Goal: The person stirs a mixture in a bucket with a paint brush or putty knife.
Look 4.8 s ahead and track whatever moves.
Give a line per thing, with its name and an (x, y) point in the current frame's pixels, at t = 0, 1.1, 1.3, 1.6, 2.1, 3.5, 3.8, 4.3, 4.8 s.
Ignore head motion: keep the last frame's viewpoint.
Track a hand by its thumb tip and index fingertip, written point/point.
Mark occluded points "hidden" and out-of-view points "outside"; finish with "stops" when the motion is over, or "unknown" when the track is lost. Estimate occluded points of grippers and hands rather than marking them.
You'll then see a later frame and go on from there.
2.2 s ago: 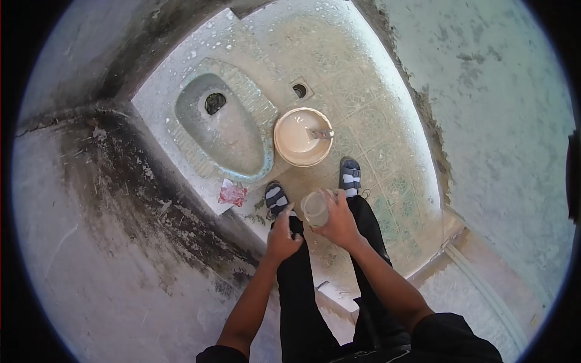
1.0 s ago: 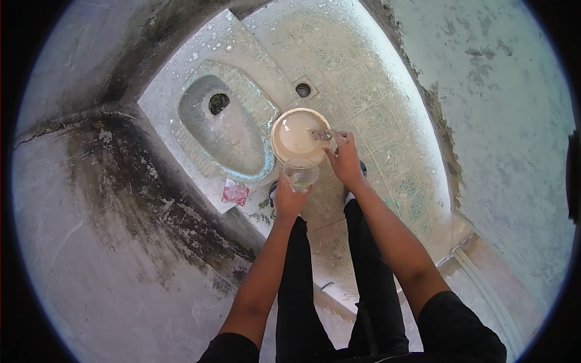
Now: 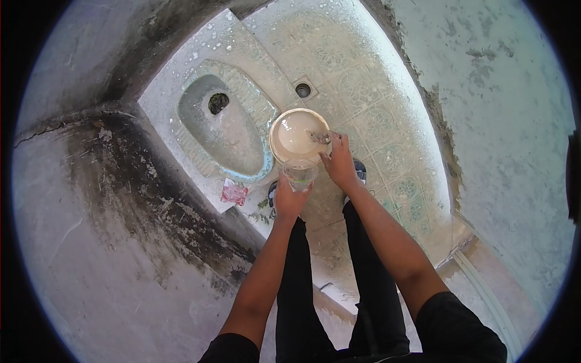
clear plastic container: (300, 173) (295, 174) (293, 173) (279, 181) (216, 206) (207, 195) stops
paint brush: (321, 138) (320, 141) (319, 142) (318, 145) (316, 144) (313, 150) (304, 150) (321, 149) (307, 151)
left hand: (310, 183)/(287, 168) (307, 184)/(284, 171) (304, 183)/(282, 168) (290, 188)/(271, 175) (223, 199)/(211, 206) (227, 200)/(229, 202) (285, 162)/(277, 159) (290, 164)/(284, 163) (285, 155)/(267, 150)
right hand: (323, 153)/(330, 132) (319, 157)/(326, 135) (318, 155)/(325, 136) (314, 154)/(318, 139) (315, 152)/(317, 144) (309, 161)/(307, 147) (301, 164)/(300, 146) (324, 160)/(324, 145) (304, 156)/(312, 146)

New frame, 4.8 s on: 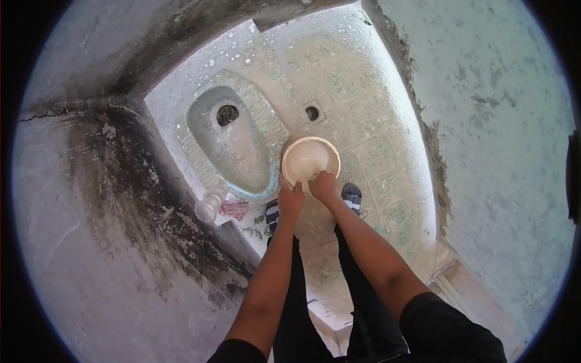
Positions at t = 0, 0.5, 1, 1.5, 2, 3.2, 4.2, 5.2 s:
paint brush: (315, 177) (317, 151) (308, 172) (320, 151) (305, 171) (311, 166) (313, 155) (305, 171)
left hand: (297, 180)/(279, 173) (294, 176)/(275, 157) (290, 184)/(283, 159) (294, 181)/(276, 161) (294, 180)/(274, 158) (295, 183)/(273, 162) (295, 180)/(276, 161) (293, 179)/(273, 157)
right hand: (315, 184)/(323, 175) (321, 160)/(320, 156) (308, 168)/(308, 174) (321, 165)/(323, 161) (308, 164)/(305, 169) (309, 172)/(308, 173) (316, 167)/(314, 162) (307, 176)/(309, 175)

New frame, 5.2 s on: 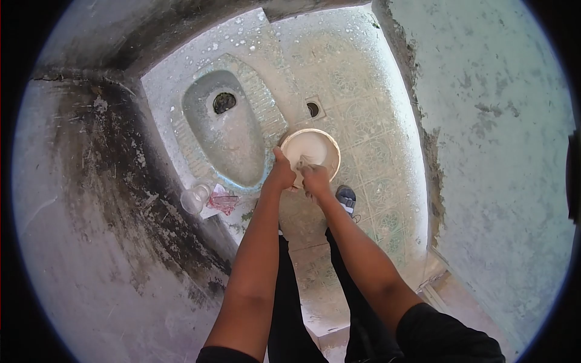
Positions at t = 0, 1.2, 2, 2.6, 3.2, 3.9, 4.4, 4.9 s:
paint brush: (303, 164) (311, 166) (310, 173) (317, 154) (315, 163) (311, 159) (313, 152) (318, 150)
right hand: (305, 170)/(306, 169) (309, 169)/(310, 170) (311, 175)/(314, 172) (316, 163)/(316, 161) (310, 170)/(314, 168) (313, 159)/(314, 162) (313, 156)/(315, 151) (315, 162)/(318, 162)

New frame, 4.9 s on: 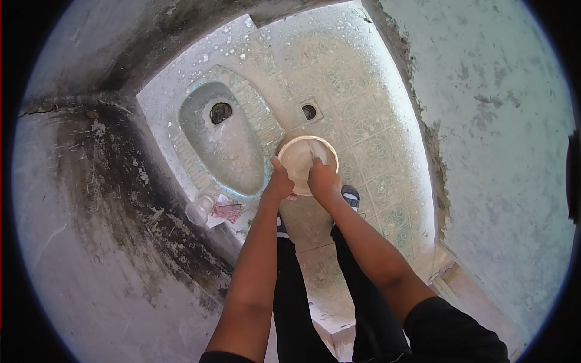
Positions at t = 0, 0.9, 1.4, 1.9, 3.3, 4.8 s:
paint brush: (314, 157) (310, 170) (310, 173) (309, 173) (308, 168) (310, 178)
left hand: (290, 181)/(268, 160) (289, 183)/(268, 160) (289, 184)/(269, 159) (288, 183)/(268, 160) (288, 182)/(268, 160) (204, 216)/(204, 212)
right hand: (312, 169)/(315, 169) (305, 181)/(311, 177) (308, 180)/(312, 180) (310, 178)/(313, 179) (309, 172)/(313, 170) (312, 180)/(315, 175)

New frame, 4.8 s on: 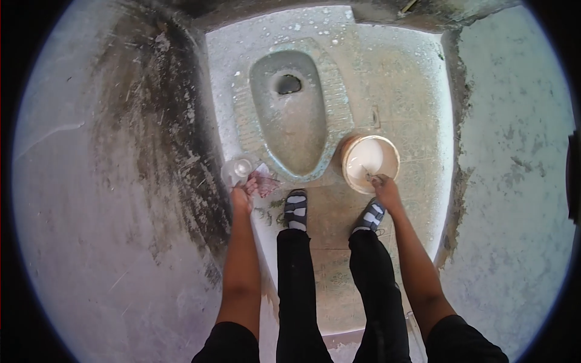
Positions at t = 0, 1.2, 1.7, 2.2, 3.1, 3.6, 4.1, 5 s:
clear plastic container: (237, 172) (391, 166) (390, 166) (393, 167) (363, 179) (244, 188) (237, 179) (238, 171)
paint brush: (371, 177) (389, 190) (387, 191) (387, 194) (383, 191) (378, 171) (393, 166) (373, 172)
left hand: (239, 180)/(238, 176) (364, 185)/(368, 159) (368, 187)/(372, 163) (368, 188)/(376, 165) (351, 189)/(342, 168) (244, 195)/(244, 190) (234, 189)/(237, 185) (234, 181)/(230, 177)
right hand: (374, 179)/(375, 175) (394, 206)/(389, 203) (392, 205)/(387, 202) (392, 207)/(387, 206) (387, 201)/(383, 196) (378, 172)/(376, 174) (395, 171)/(395, 171) (368, 173)/(371, 175)

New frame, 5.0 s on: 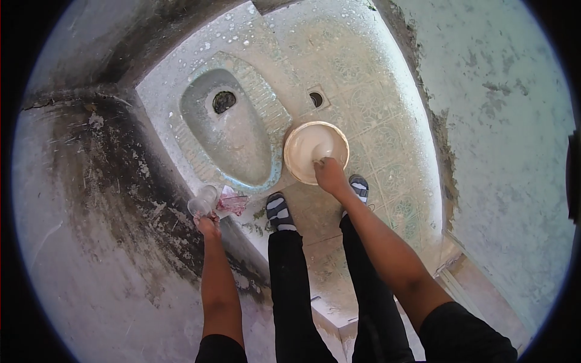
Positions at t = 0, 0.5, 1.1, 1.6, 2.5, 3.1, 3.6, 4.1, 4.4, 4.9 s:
paint brush: (320, 160) (318, 163) (322, 154) (314, 160) (318, 162) (316, 163) (314, 160) (308, 167) (327, 141) (325, 157)
left hand: (203, 212)/(200, 210) (200, 210)/(206, 209) (289, 148)/(281, 138) (293, 141)/(285, 134) (295, 164)/(279, 141) (297, 166)/(279, 142) (294, 166)/(280, 147) (297, 166)/(287, 155) (297, 165)/(282, 144) unknown
right hand: (315, 163)/(321, 163) (316, 167)/(320, 168) (324, 158)/(322, 161) (313, 161)/(314, 163) (313, 168)/(316, 166) (318, 174)/(319, 170) (317, 171)/(316, 164) (315, 178)/(315, 172) (328, 154)/(328, 150) (327, 162)/(329, 160)

